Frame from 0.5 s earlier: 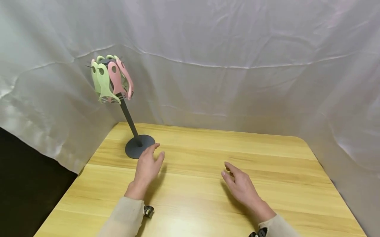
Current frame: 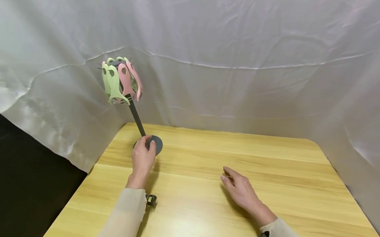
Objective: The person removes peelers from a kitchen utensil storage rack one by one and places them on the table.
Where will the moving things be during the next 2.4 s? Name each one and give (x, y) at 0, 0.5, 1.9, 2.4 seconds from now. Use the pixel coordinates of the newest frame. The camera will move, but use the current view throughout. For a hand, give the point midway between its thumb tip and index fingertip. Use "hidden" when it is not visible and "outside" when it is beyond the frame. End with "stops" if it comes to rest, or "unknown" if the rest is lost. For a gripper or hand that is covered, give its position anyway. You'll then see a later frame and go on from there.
left hand: (153, 139) (143, 131) (143, 122) (145, 119)
right hand: (223, 171) (213, 170) unknown

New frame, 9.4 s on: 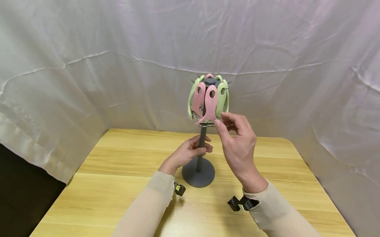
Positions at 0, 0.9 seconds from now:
right hand: (219, 118) (209, 112)

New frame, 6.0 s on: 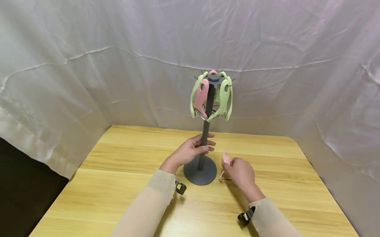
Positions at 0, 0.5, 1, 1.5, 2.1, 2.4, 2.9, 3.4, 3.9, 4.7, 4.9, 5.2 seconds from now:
right hand: (228, 167) (226, 168) (227, 169) (227, 169) (227, 169) (227, 169) (227, 167) (230, 155) (231, 142) (229, 132) (230, 128) (230, 124)

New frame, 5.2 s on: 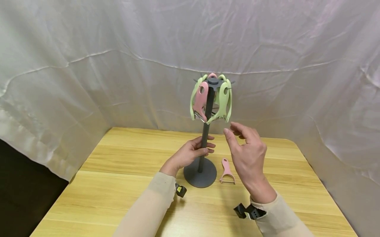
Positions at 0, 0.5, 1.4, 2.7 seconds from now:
right hand: (229, 126) (229, 120) (226, 109) (223, 106)

